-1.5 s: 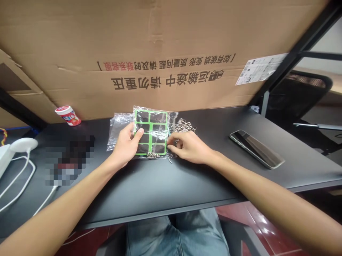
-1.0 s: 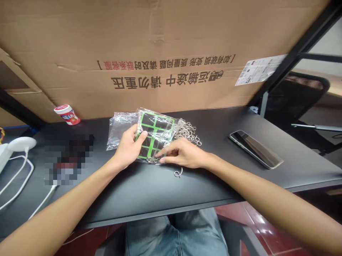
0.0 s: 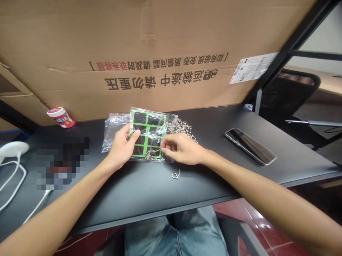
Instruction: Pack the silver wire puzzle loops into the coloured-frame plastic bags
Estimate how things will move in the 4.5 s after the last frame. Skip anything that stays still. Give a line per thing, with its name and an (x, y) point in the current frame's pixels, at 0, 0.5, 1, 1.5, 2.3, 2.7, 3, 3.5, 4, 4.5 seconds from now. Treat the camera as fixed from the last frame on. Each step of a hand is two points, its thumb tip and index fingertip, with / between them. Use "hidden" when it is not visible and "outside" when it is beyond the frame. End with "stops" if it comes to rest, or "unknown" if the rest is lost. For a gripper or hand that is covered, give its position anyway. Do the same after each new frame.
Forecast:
green-framed black grid card: (148, 135) (145, 132) (146, 134) (153, 136) (144, 131) (144, 132) (143, 131) (150, 136) (153, 139) (152, 138)
left hand: (141, 130)/(143, 125) (139, 128)/(141, 125) (140, 129)/(142, 126) (145, 132)/(145, 133) (138, 127)/(140, 123) (139, 128)/(140, 124) (138, 127)/(140, 122) (144, 131)/(146, 129) (148, 134)/(150, 134) (147, 133)/(148, 131)
right hand: (165, 151)/(165, 153) (164, 145)/(162, 144) (162, 144)/(165, 144) (153, 160)/(147, 153) (168, 140)/(167, 141) (164, 147)/(163, 148) (162, 146)/(162, 146) (155, 158)/(148, 150) (154, 167)/(145, 160) (160, 164)/(157, 163)

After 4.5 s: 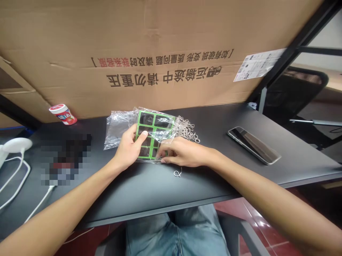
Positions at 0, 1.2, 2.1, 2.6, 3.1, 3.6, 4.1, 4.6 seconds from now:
green-framed black grid card: (154, 136) (150, 136) (148, 134) (149, 135) (150, 135) (152, 138) (148, 133) (148, 134)
triangular silver wire puzzle loop: hidden (153, 160) (162, 153) (161, 157) (163, 156) (163, 162) hidden hidden
left hand: (149, 131)/(150, 128) (142, 127)/(146, 125) (138, 126)/(140, 129) (139, 126)/(143, 125) (140, 127)/(144, 127) (142, 128)/(141, 134) (138, 125)/(138, 130) (138, 125)/(138, 130)
right hand: (162, 162)/(159, 161) (157, 165)/(153, 158) (169, 151)/(169, 149) (167, 156)/(165, 154) (172, 151)/(173, 155) (172, 175)/(172, 167) (171, 145)/(175, 147) (171, 142)/(177, 146)

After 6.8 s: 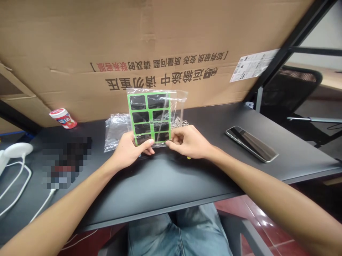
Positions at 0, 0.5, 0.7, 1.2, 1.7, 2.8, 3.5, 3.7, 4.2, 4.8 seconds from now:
green-framed black grid card: (151, 119) (153, 119) (153, 120) (153, 120) (154, 120) (155, 123) stops
clear plastic bag: (155, 118) (157, 118) (157, 118) (158, 119) (159, 120) (160, 122) (160, 122) stops
right hand: (168, 144)/(179, 146) (165, 146)/(176, 148) (168, 146)/(177, 148) (169, 147)/(174, 150) (167, 148)/(172, 150) (167, 150)/(171, 153) stops

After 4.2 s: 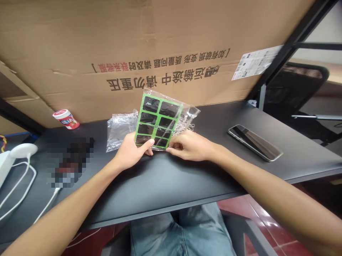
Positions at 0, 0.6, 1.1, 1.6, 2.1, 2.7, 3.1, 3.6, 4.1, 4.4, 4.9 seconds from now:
green-framed black grid card: (157, 124) (157, 125) (161, 127) (159, 125) (153, 121) (129, 109) (147, 119) (182, 99) (160, 128) (155, 130) (155, 130)
clear plastic bag: (162, 124) (163, 124) (166, 125) (165, 123) (158, 120) (128, 108) (146, 117) (125, 118) (124, 124) (123, 128) (123, 128)
left hand: (156, 141)/(151, 145) (157, 141)/(151, 144) (158, 144)/(152, 152) (157, 141)/(151, 147) (156, 138)/(151, 141) (140, 124)/(136, 125) (154, 135)/(150, 135) (130, 123)/(123, 118) unknown
right hand: (169, 151)/(173, 153) (170, 151)/(174, 154) (170, 153)/(175, 154) (170, 152)/(174, 154) (168, 139)/(162, 131) (168, 135)/(168, 126) (166, 129)/(166, 127) (192, 107)/(198, 110) (174, 120)/(176, 122) (175, 128)/(183, 132) (172, 135)/(187, 139)

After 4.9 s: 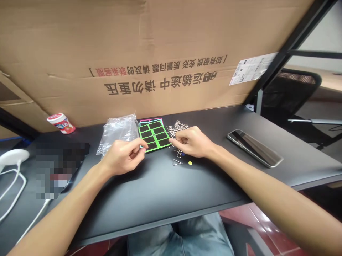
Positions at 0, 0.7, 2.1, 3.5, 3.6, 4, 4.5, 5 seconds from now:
green-framed black grid card: (154, 135) (154, 135) (154, 135) (154, 135) (154, 135) (154, 137) (155, 134) (156, 126)
clear plastic bag: (120, 134) (120, 134) (120, 134) (120, 134) (120, 134) (114, 140) (116, 142) (114, 134)
left hand: (142, 149)/(145, 151) (142, 150)/(145, 151) (142, 150)/(145, 152) (131, 135)/(122, 125) (132, 136)/(126, 129) (126, 136)/(115, 125) (124, 138)/(112, 126) (117, 127)/(109, 123)
right hand: (171, 141)/(186, 145) (171, 143)/(184, 148) (170, 146)/(183, 149) (171, 137)/(180, 142) (168, 134)/(173, 136) (147, 136)/(160, 126) (155, 130)/(160, 119) (159, 118)/(163, 117)

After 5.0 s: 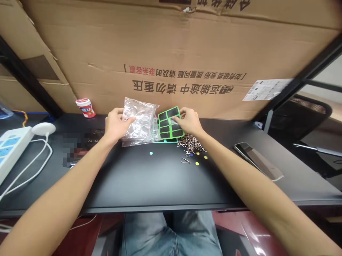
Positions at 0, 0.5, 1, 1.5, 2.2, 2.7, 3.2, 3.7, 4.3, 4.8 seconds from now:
green-framed black grid card: (170, 124) (191, 119) (189, 126) (194, 122) (188, 130) (172, 134) (168, 136) (170, 137) (173, 156) (168, 172)
clear plastic bag: (140, 122) (154, 127) (163, 126) (167, 123) (165, 125) (166, 129) (175, 130) (181, 131) (183, 151) (175, 163)
left hand: (136, 119)/(129, 113) (153, 123)/(149, 125) (155, 122)/(150, 125) (156, 120)/(150, 125) (154, 119)/(152, 125) (159, 124)/(155, 127) (164, 125)/(161, 128) (170, 141)/(168, 136) (163, 131)/(165, 116) (169, 161)/(171, 160)
right hand: (174, 117)/(177, 117) (200, 111)/(202, 109) (192, 118)/(195, 117) (199, 113)/(202, 115) (188, 121)/(190, 121) (183, 133)/(174, 124) (175, 141)/(179, 140) (172, 145)/(174, 139) (187, 150)/(181, 142) (193, 137)/(189, 133)

